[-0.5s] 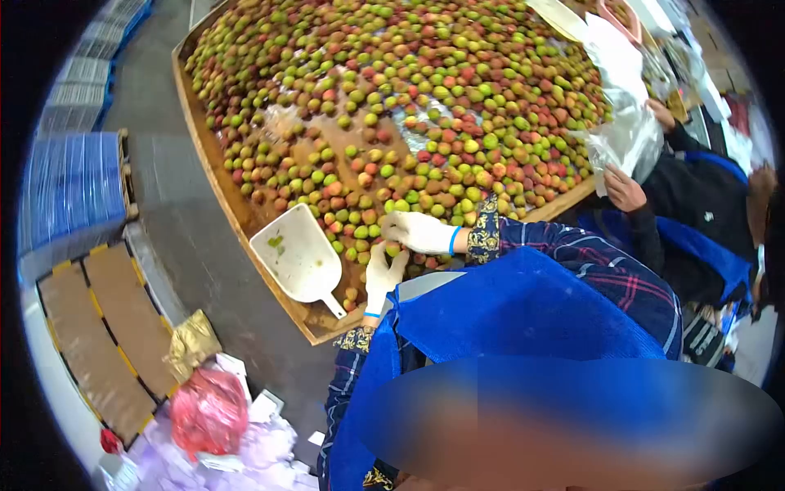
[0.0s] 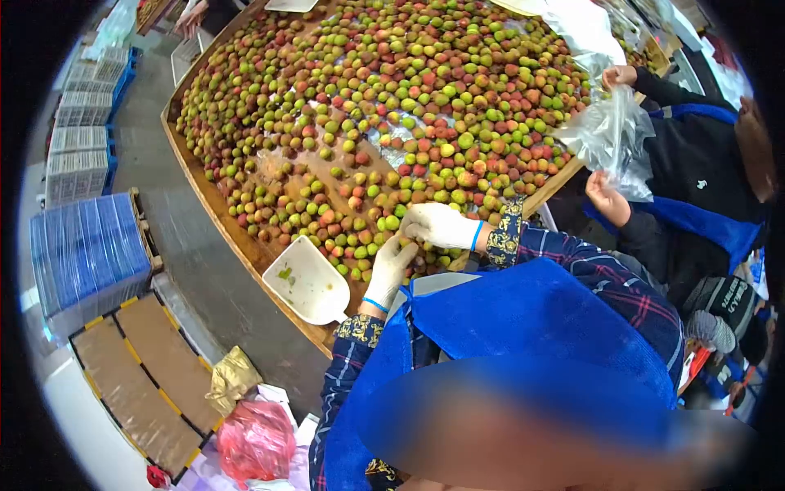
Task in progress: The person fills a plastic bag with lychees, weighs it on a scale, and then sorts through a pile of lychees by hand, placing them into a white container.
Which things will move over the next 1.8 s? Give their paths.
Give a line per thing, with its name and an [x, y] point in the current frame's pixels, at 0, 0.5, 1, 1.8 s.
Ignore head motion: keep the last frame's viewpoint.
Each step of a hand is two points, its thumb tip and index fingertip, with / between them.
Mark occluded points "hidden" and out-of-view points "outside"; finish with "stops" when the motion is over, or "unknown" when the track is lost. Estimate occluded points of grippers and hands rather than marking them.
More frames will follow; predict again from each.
greenish lychee: [405, 239] [439, 198] [462, 174] hidden
left hand: [414, 244]/[416, 241] [395, 213]/[379, 200] [422, 249]/[399, 219] [424, 254]/[397, 218]
right hand: [409, 231]/[407, 227] [434, 202]/[430, 199] [460, 173]/[454, 172] [561, 218]/[556, 214]

